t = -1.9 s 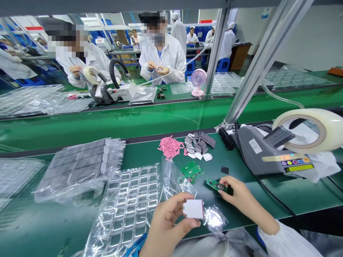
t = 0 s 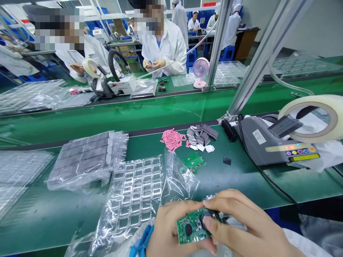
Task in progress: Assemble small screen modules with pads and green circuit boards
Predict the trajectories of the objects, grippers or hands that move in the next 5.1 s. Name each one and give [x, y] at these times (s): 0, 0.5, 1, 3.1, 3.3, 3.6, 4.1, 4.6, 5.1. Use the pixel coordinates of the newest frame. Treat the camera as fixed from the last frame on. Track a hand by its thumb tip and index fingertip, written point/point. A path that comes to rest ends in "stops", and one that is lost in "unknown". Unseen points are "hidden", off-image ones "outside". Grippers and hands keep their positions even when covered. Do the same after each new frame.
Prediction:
green circuit board: [197, 226] [198, 221] [204, 230] [142, 116] stops
clear plastic screen frame: hidden hidden hidden hidden hidden hidden [132, 200] [185, 221] [222, 201]
left hand: outside/[205, 210] outside/[210, 213] [221, 245]/[211, 227] [127, 96]/[133, 94] [141, 179]/[143, 174] [156, 204]/[161, 202] [141, 192]/[142, 199] [190, 233]/[190, 231] [230, 215]/[224, 194]
right hand: [220, 229]/[204, 233] [214, 221]/[208, 230] [215, 239]/[222, 243] unknown

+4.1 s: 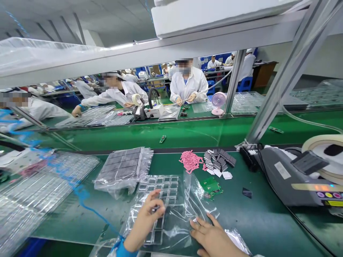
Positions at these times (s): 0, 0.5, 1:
clear plastic screen frame: [156, 209] [202, 240] [240, 227]
left hand: [164, 204]/[163, 211] [208, 252]/[207, 251] [248, 242]/[242, 221]
right hand: [196, 255]/[187, 236] [209, 241]/[203, 239] [249, 243]/[246, 246]

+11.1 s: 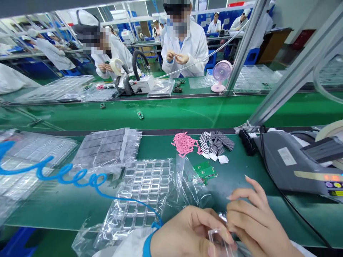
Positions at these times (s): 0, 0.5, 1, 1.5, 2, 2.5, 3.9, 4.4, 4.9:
clear plastic screen frame: [220, 243] [210, 218] [206, 212] [200, 231] [200, 250] outside hidden hidden hidden
small dark glass screen: [224, 217] [220, 213] [221, 203] [224, 218] [222, 230] [228, 228] [223, 230] [223, 228] [222, 225]
left hand: outside/[232, 240] [204, 213]/[217, 211] [199, 206]/[214, 204] [192, 234]/[215, 224] outside/[219, 253] outside outside/[229, 249] outside/[231, 242] outside/[237, 253]
right hand: [237, 216]/[233, 232] [246, 224]/[249, 241] [221, 224]/[223, 194] [237, 245]/[224, 202] [237, 236]/[228, 214] [233, 215]/[238, 230] unknown

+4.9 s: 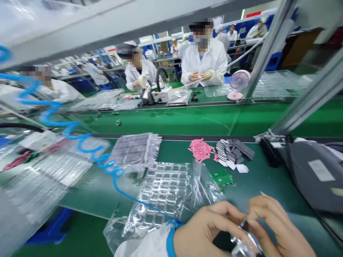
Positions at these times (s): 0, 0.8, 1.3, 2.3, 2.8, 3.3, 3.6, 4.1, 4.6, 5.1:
clear plastic screen frame: hidden [247, 252] [245, 256] [244, 250] [243, 247] [242, 250] outside outside hidden hidden
small dark glass screen: [244, 224] hidden hidden [249, 225] [249, 226] [249, 227] [258, 245] [262, 246] [257, 245] [257, 246]
left hand: outside/[260, 248] outside outside outside/[258, 252] outside/[256, 251] outside/[257, 256] outside outside outside outside/[250, 236]
right hand: [248, 222]/[251, 230] [260, 223]/[259, 237] [260, 230]/[255, 245] [264, 231]/[261, 251] [257, 241]/[244, 230] [260, 252]/[253, 246] [262, 238]/[265, 253] [263, 239]/[271, 254] [261, 239]/outside [268, 253]/outside

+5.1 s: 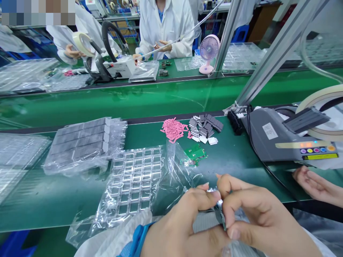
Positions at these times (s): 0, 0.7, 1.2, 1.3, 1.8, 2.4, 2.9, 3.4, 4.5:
clear plastic screen frame: hidden hidden hidden hidden hidden hidden [218, 243] [200, 226] [215, 219]
small dark glass screen: [220, 214] [222, 213] [221, 212] [221, 212] [224, 224] [223, 217] [221, 208] [218, 200] [216, 218]
left hand: [229, 242]/[216, 203] [230, 238]/[217, 202] [227, 245]/[232, 237] [226, 243]/[235, 235] outside outside outside/[238, 242] outside/[216, 216] [211, 241]/[221, 198]
right hand: [229, 228]/[231, 238] [223, 220]/[238, 236] [221, 214]/[238, 231] [221, 214]/[237, 233] [229, 205]/[230, 219] [231, 197]/[230, 214] [238, 206]/[239, 224] [229, 187]/[226, 186] [228, 247]/[219, 207]

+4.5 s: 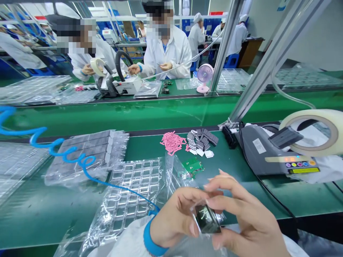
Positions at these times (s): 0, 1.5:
right hand: [214, 239]/[209, 209] [213, 154]/[212, 155]

